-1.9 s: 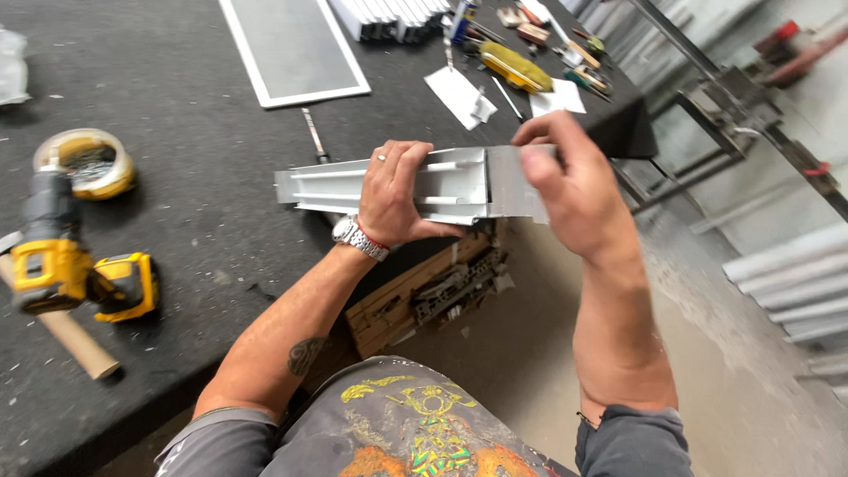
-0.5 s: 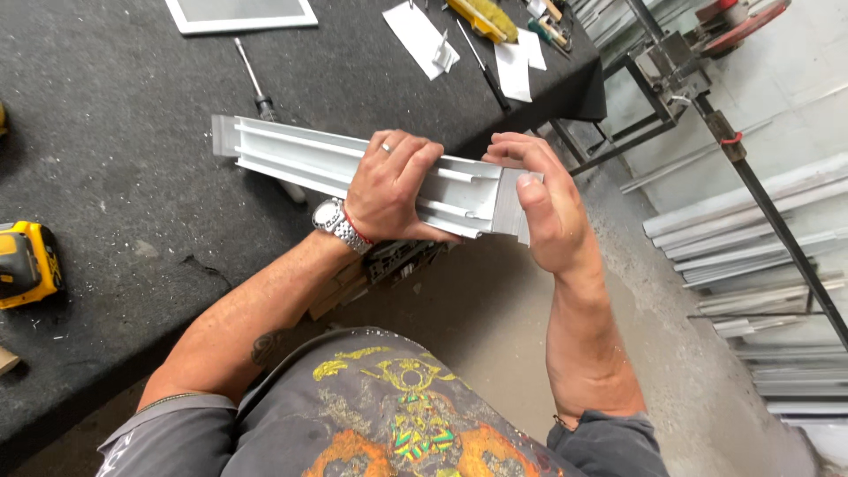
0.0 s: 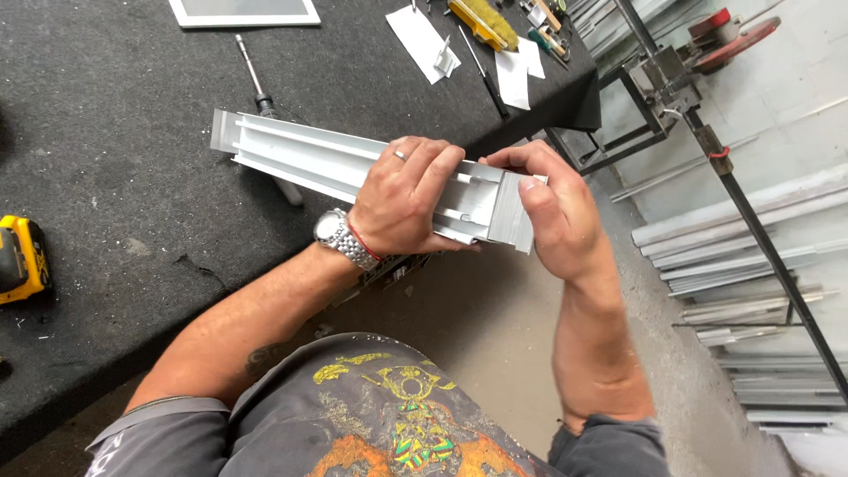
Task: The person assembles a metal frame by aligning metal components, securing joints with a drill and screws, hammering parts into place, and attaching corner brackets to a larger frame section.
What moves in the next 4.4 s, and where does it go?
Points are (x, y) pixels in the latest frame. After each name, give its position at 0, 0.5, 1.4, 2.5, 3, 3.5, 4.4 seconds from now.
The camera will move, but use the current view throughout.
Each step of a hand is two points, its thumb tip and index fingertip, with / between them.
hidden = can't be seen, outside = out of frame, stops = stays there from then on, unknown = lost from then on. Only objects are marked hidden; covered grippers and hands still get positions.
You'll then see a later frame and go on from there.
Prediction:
white aluminum frame profile: (364, 176) (355, 171) (319, 135) (286, 79) hidden hidden (366, 174)
metal corner bracket: (514, 212) (511, 207) (446, 147) (549, 186) (362, 350) (349, 348) (508, 214)
left hand: (485, 249)/(464, 151) (477, 242)/(456, 145) (421, 206)/(414, 89) (312, 164)/(300, 29) unknown
right hand: (523, 180)/(486, 162) (476, 230)/(524, 147) (417, 178)/(460, 129) (622, 171)/(569, 142) (377, 320)/(316, 321) (358, 400)/(330, 342) (547, 152)/(510, 191)

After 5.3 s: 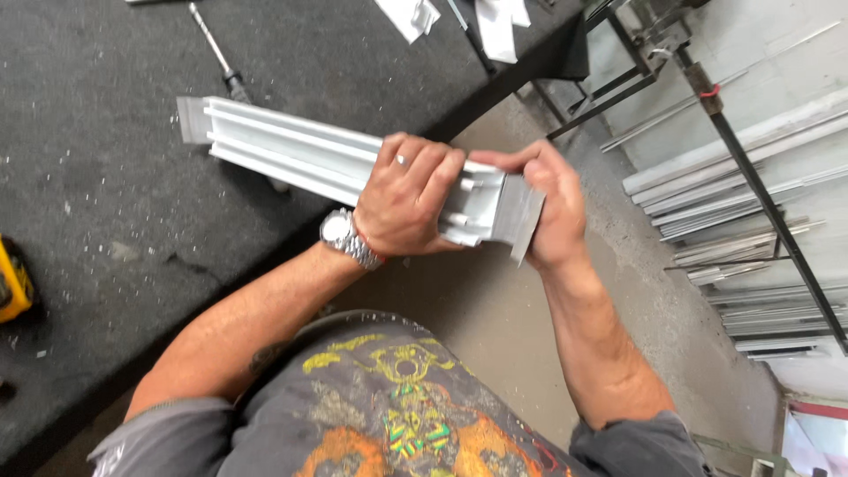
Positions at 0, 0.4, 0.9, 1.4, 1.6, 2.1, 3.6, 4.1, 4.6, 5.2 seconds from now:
white aluminum frame profile: (351, 170) (347, 167) (326, 169) (328, 172) (328, 173) (334, 173) (117, 40) outside outside (65, 234)
metal corner bracket: (518, 216) (510, 223) (502, 232) (513, 261) (518, 265) (514, 262) outside hidden outside outside
left hand: (487, 233)/(462, 158) (480, 249)/(460, 148) (487, 272)/(459, 167) (488, 279)/(465, 199) (489, 287)/(468, 205) (486, 293)/(468, 206) outside outside outside (161, 252)/(24, 175)
right hand: (527, 165)/(500, 172) (513, 165)/(485, 178) (510, 160)/(480, 192) (534, 200)/(519, 218) (542, 205)/(526, 216) (542, 198)/(508, 203) outside unknown

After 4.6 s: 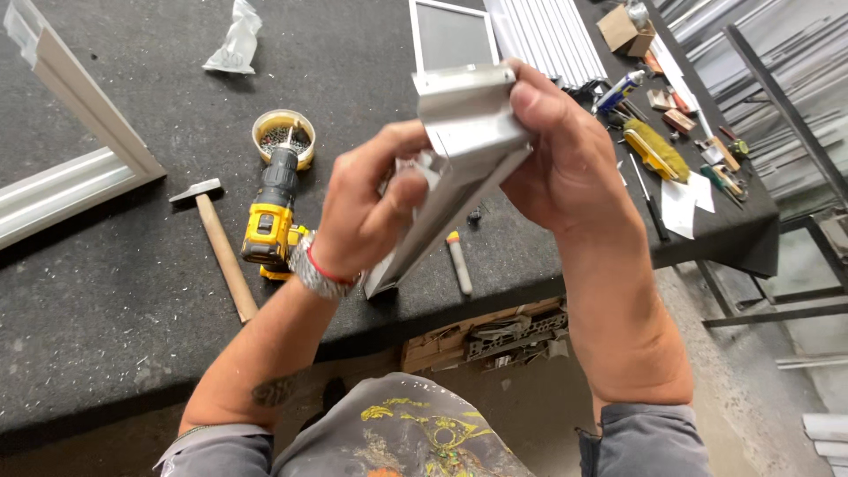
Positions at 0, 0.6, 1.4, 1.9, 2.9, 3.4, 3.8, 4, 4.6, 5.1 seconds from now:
white aluminum frame profile: (437, 205) (457, 253) (484, 244) (460, 241) (385, 252) (409, 220) (465, 157) (439, 129) (396, 167) (391, 190)
metal corner bracket: (468, 109) (509, 205) (511, 220) (483, 140) (387, 127) (423, 101) (534, 102) (476, 82) (479, 146) (453, 189)
wooden-handled hammer: (220, 246) (220, 246) (220, 246) (220, 246) (212, 267) (231, 287) (470, 386) (623, 373) (564, 241) (519, 285)
left hand: (412, 184)/(440, 129) (494, 279)/(458, 222) (513, 271)/(475, 218) (482, 218)/(446, 175) (396, 218)/(352, 171) (416, 207)/(379, 176) (484, 167)/(458, 137) (454, 141)/(435, 113) (440, 167)/(437, 144) (419, 199)/(416, 186)
right hand: (518, 98)/(478, 78) (535, 186)/(517, 149) (515, 155)/(530, 155) (453, 250)/(475, 252) (203, 359)/(192, 336) (260, 327)/(264, 323) (545, 458)/(533, 443) (592, 445)/(587, 386) (549, 307)/(596, 276) (519, 342)/(538, 311)

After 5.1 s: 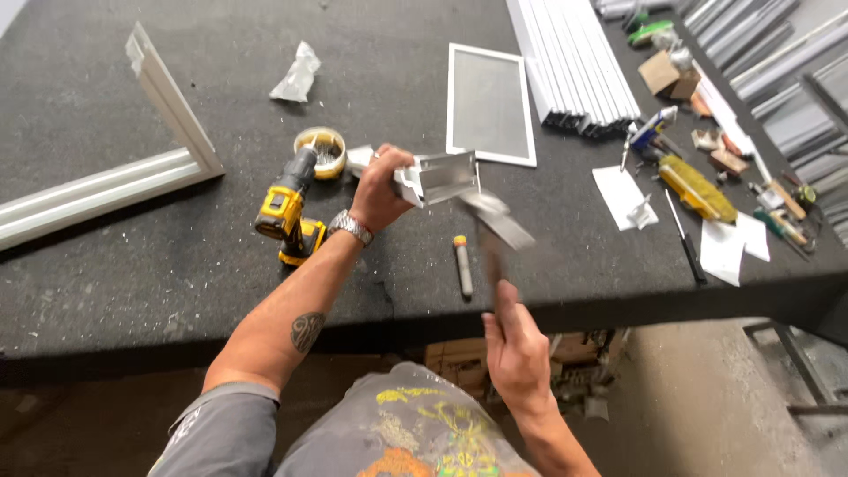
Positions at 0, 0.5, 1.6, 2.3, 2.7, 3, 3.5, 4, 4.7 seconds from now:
white aluminum frame profile: (391, 172) (389, 173) (387, 196) (428, 219) (456, 222) (481, 226) (468, 148) (377, 199) (374, 223)
metal corner bracket: (448, 176) (435, 179) (410, 243) (479, 285) (565, 262) (563, 250) hidden hidden hidden
wooden-handled hammer: (496, 262) (549, 276) hidden (509, 268) stops
left hand: (418, 184)/(412, 169) (409, 188)/(405, 173) (393, 231)/(391, 212) (442, 256)/(456, 240) (491, 268)/(521, 215) (501, 268)/(527, 196) (509, 214)/(488, 81) (411, 128)/(419, 92) (402, 209)/(369, 187)
right hand: (495, 322)/(514, 290) (512, 332)/(548, 308) (446, 269)/(478, 212) (468, 303)/(482, 267) (548, 250)/(568, 240) (518, 312)/(513, 297) (421, 208)/(414, 180) (363, 157)/(370, 105) (355, 222)/(351, 190)

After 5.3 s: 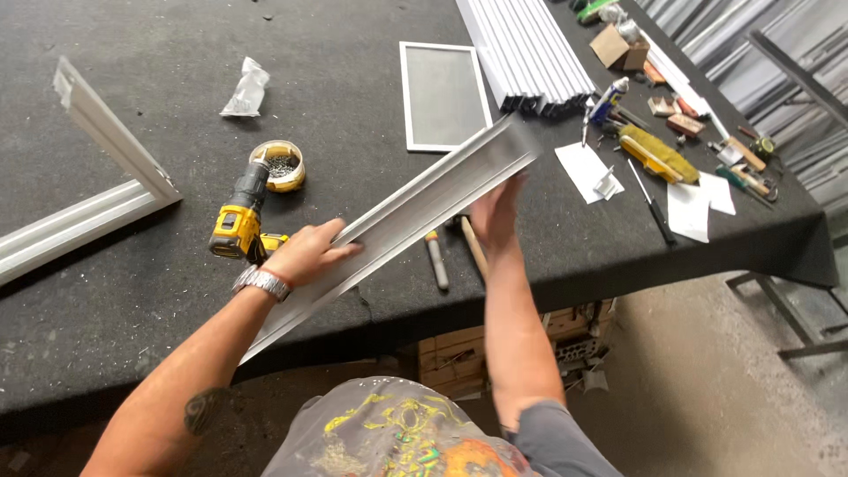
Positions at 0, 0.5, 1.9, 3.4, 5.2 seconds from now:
white aluminum frame profile: (391, 232) (313, 280) (287, 299) (328, 290) (328, 290)
metal corner bracket: (519, 138) (417, 202) (364, 198) (412, 136) hidden
wooden-handled hammer: (473, 245) (475, 243) (363, 275) (515, 262) (515, 262)
left hand: (353, 251)/(340, 241) (311, 282)/(288, 280) (277, 302)/(256, 308) (399, 353)/(400, 348) (689, 344)/(665, 351)
right hand: (515, 178)/(482, 156) (469, 259)/(481, 256) (376, 272)/(383, 266) (555, 430)/(566, 422) outside

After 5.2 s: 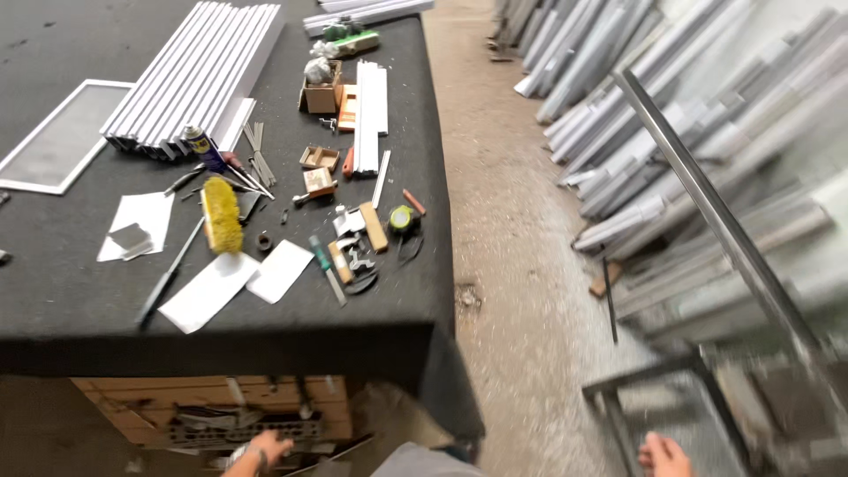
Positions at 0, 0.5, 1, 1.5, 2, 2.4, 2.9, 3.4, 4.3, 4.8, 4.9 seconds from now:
metal corner bracket: hidden hidden hidden hidden (344, 25) (344, 25) outside outside (705, 182) (828, 391) (834, 449)
right hand: (644, 433)/(638, 442) (603, 271)/(601, 274) (537, 119)/(533, 128) (485, 51)/(481, 59) outside/(434, 10) outside outside outside (675, 193)/(670, 197) (791, 375)/(796, 389) (789, 431)/(796, 444)

